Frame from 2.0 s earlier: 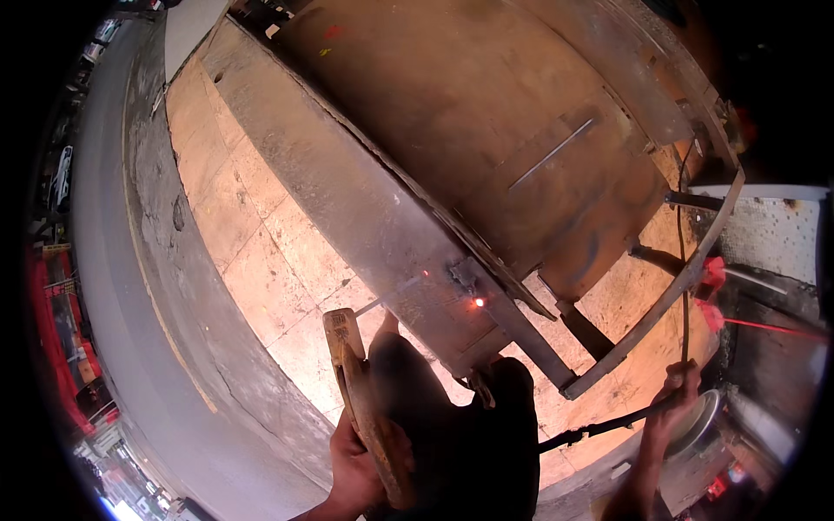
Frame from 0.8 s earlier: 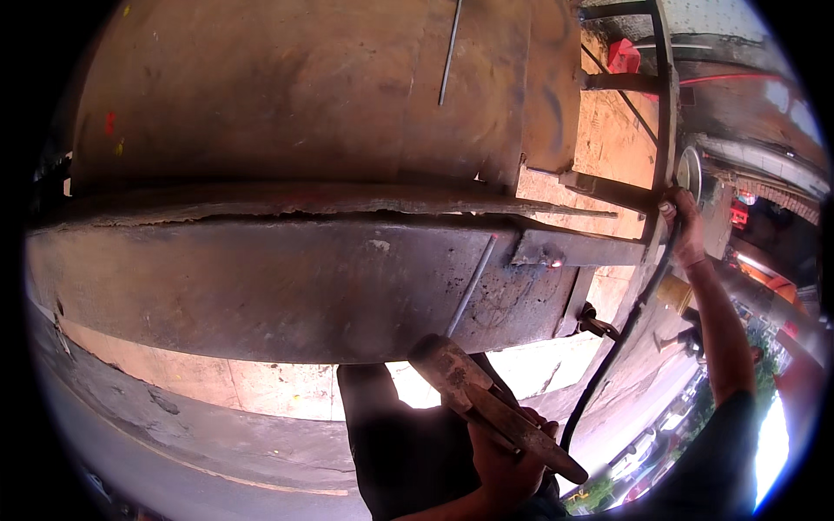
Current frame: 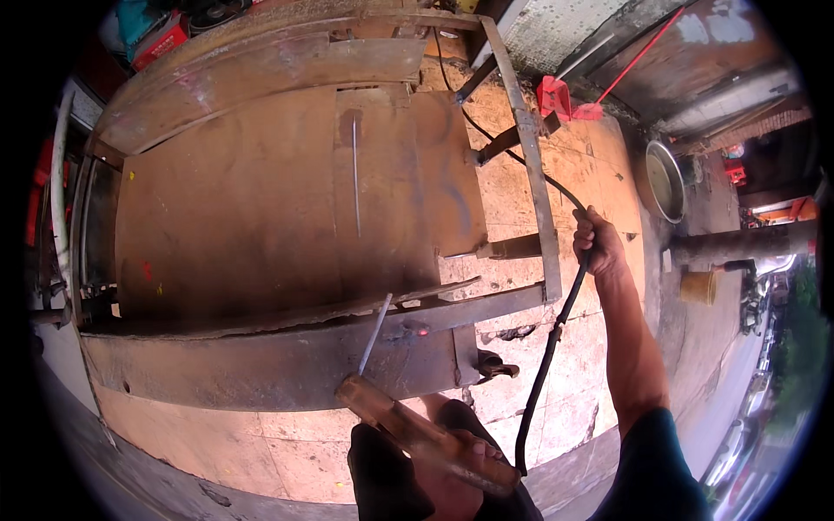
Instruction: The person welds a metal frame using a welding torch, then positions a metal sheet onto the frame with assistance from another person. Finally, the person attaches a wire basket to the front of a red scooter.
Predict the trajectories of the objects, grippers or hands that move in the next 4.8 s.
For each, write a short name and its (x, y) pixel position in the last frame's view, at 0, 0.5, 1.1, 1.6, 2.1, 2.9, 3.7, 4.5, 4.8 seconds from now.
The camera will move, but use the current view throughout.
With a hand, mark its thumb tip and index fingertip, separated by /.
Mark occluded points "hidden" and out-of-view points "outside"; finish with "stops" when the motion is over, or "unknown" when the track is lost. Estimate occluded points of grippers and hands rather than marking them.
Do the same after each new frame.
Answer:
welding electrode holder with rod: (420, 435) (466, 342) (356, 476) (400, 417) (413, 455) (413, 412) (409, 407) (420, 406) (423, 403)
black welding cable: (563, 317) (621, 210) (557, 253) (609, 230) (575, 280) (553, 310) (551, 307) stops
left hand: (474, 445)/(450, 434) (537, 344)/(507, 335) (386, 466)/(391, 464) (433, 422)/(434, 415) (441, 456)/(432, 451) (456, 441)/(430, 435) (444, 431)/(430, 424) (456, 427)/(432, 422) (457, 425)/(437, 422)
right hand: (591, 206)/(577, 212) (686, 107)/(682, 117) (600, 148)/(578, 138) (672, 128)/(657, 113) (589, 142)/(580, 159) (546, 177)/(541, 194) (545, 177)/(544, 196) (539, 192)/(540, 202) (540, 189)/(540, 196)

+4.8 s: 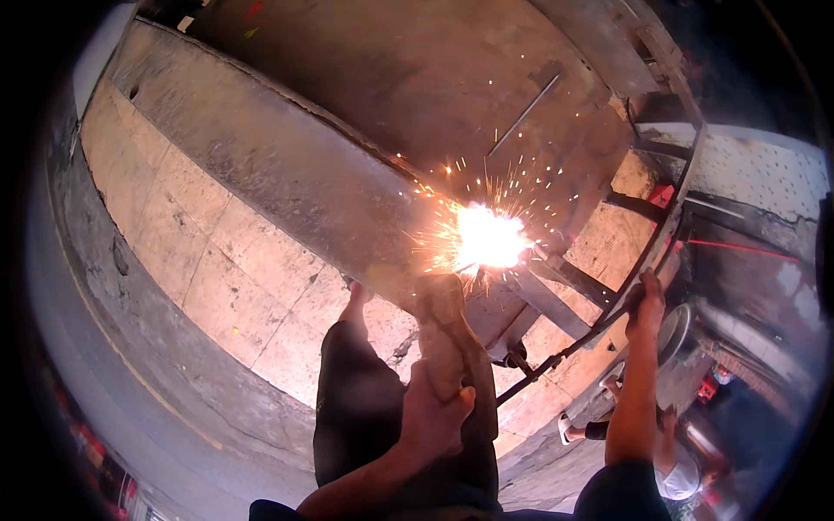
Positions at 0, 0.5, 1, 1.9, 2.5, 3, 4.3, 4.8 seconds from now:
welding electrode holder with rod: (450, 346) (453, 341) (458, 343) (468, 348) (462, 342) (463, 338) (466, 338) (472, 336)

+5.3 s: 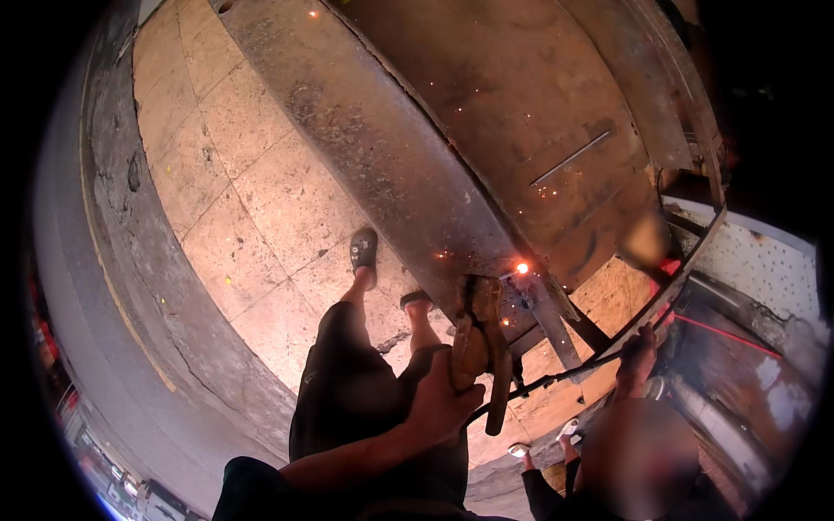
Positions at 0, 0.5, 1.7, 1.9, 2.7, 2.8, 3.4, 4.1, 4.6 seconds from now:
welding electrode holder with rod: (480, 341) (481, 341) (475, 345) (477, 345) (475, 344) (476, 344) (478, 344) (441, 368) (500, 398)
black welding cable: (573, 373) (571, 373) (569, 374) (570, 375) (571, 372) (571, 372) (571, 371) (570, 378) (599, 382)
left hand: (481, 386)/(460, 355) (478, 384)/(457, 356) (477, 389)/(454, 363) (476, 391)/(456, 364) (477, 391)/(453, 361) (477, 391)/(453, 361) (478, 389)/(458, 363) (462, 406)/(443, 383) (498, 458)/(488, 432)

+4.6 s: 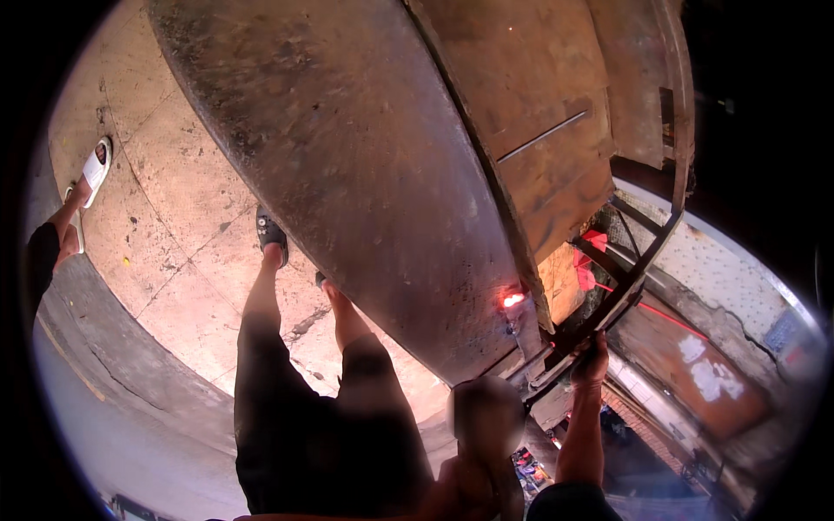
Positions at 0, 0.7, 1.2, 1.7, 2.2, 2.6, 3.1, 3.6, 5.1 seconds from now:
welding electrode holder with rod: (489, 440) (452, 447) (449, 407) (451, 394) (451, 395) (451, 395) (451, 392) (463, 386) (468, 387)
black welding cable: (554, 378) (540, 400) (529, 385) stops
left hand: (502, 503)/(484, 479) (468, 485)/(464, 471) (464, 451)/(434, 423) (469, 444)/(429, 412) (469, 442)/(437, 416) (471, 444)/(434, 414) (469, 442)/(431, 410) (473, 434)/(436, 407) (473, 437)/(444, 410)

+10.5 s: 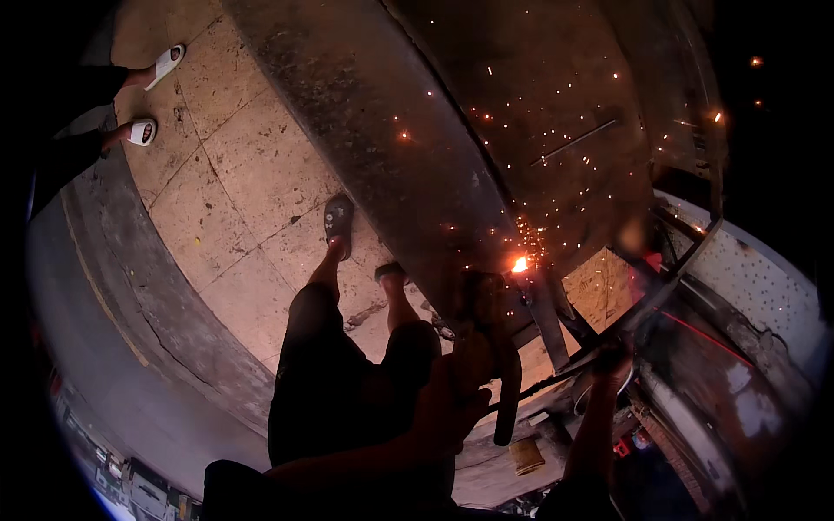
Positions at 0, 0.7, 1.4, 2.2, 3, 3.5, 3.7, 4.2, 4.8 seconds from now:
welding electrode holder with rod: (486, 345) (490, 343) (485, 344) (491, 340) (490, 341) (469, 342) (474, 342) (479, 340) (490, 341)

